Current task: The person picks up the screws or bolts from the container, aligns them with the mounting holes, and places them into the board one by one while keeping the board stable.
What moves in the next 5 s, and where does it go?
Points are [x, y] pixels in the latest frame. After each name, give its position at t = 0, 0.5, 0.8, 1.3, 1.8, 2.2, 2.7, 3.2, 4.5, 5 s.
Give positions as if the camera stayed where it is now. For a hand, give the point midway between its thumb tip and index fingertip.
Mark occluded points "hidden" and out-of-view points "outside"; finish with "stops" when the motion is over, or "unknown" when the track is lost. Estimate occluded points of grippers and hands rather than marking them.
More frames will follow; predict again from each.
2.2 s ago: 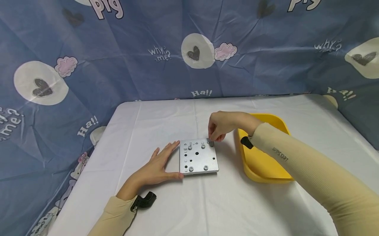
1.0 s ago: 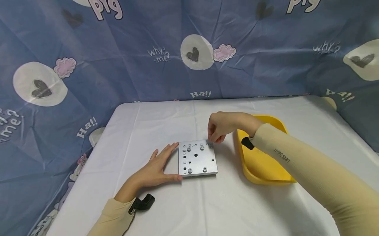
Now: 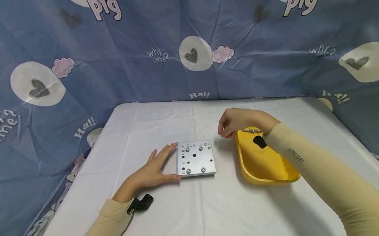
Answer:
right hand: [218, 137] [225, 133] [230, 131] [242, 131] [254, 134] [255, 135] [254, 135] [253, 137] [257, 141] [254, 142]

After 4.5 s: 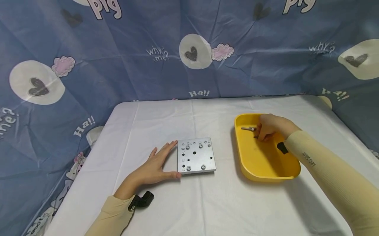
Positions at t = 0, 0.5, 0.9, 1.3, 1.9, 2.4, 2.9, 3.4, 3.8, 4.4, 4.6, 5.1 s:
small silver screw: [256, 137] [255, 138] [254, 137] [254, 137] [255, 137] [254, 137] [255, 130] [250, 125] [245, 121] [233, 120] [229, 121] [214, 126]
right hand: [257, 139] [254, 140] [254, 140] [255, 139] [255, 139] [255, 139] [254, 132] [249, 125] [242, 120] [229, 118] [225, 119] [210, 124]

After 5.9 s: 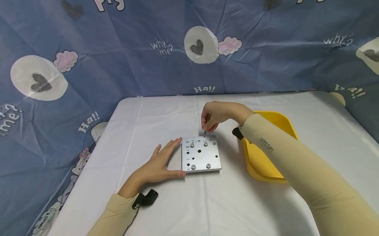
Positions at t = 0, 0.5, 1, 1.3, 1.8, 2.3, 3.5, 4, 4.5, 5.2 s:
small silver screw: [205, 134] [201, 137] [199, 139] stops
right hand: [202, 130] [197, 134] [195, 136] [195, 137] [195, 136] [195, 136] [195, 136] [195, 137] [194, 137] [204, 127]

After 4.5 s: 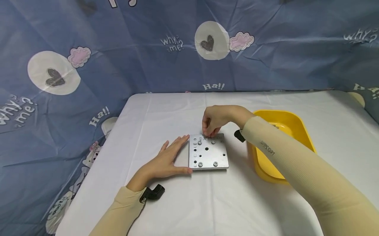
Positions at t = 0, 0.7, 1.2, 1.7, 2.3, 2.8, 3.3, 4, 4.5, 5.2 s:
small silver screw: hidden hidden hidden [275, 127] [275, 127] [275, 127] [274, 128] [272, 131] [270, 132] [270, 133]
right hand: [203, 136] [213, 125] [229, 117] [241, 115] [255, 119] [266, 125] [271, 129] [269, 131] [268, 132] [269, 135]

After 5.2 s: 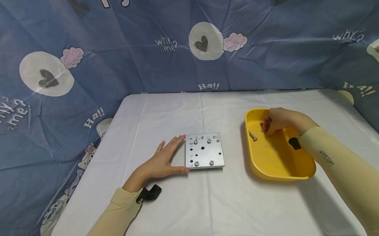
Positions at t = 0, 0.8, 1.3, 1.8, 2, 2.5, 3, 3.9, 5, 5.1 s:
small silver screw: [264, 132] [264, 133] [264, 133] [264, 133] [264, 133] [260, 132] [260, 124] [234, 118] [196, 131] [195, 133]
right hand: [263, 133] [264, 135] [264, 135] [264, 135] [264, 136] [261, 132] [257, 124] [231, 116] [196, 130] [194, 131]

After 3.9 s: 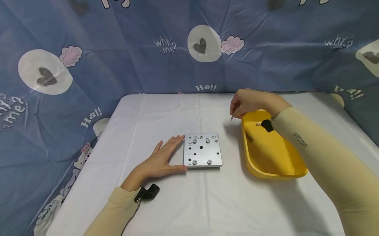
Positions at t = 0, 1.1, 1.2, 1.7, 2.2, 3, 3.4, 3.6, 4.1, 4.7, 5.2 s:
small silver screw: [232, 118] [194, 131] [193, 133] [190, 136] stops
right hand: [229, 117] [194, 129] [192, 131] [188, 134] [187, 135] [203, 125] [224, 122] [232, 121] [248, 121] [256, 127] [257, 128]

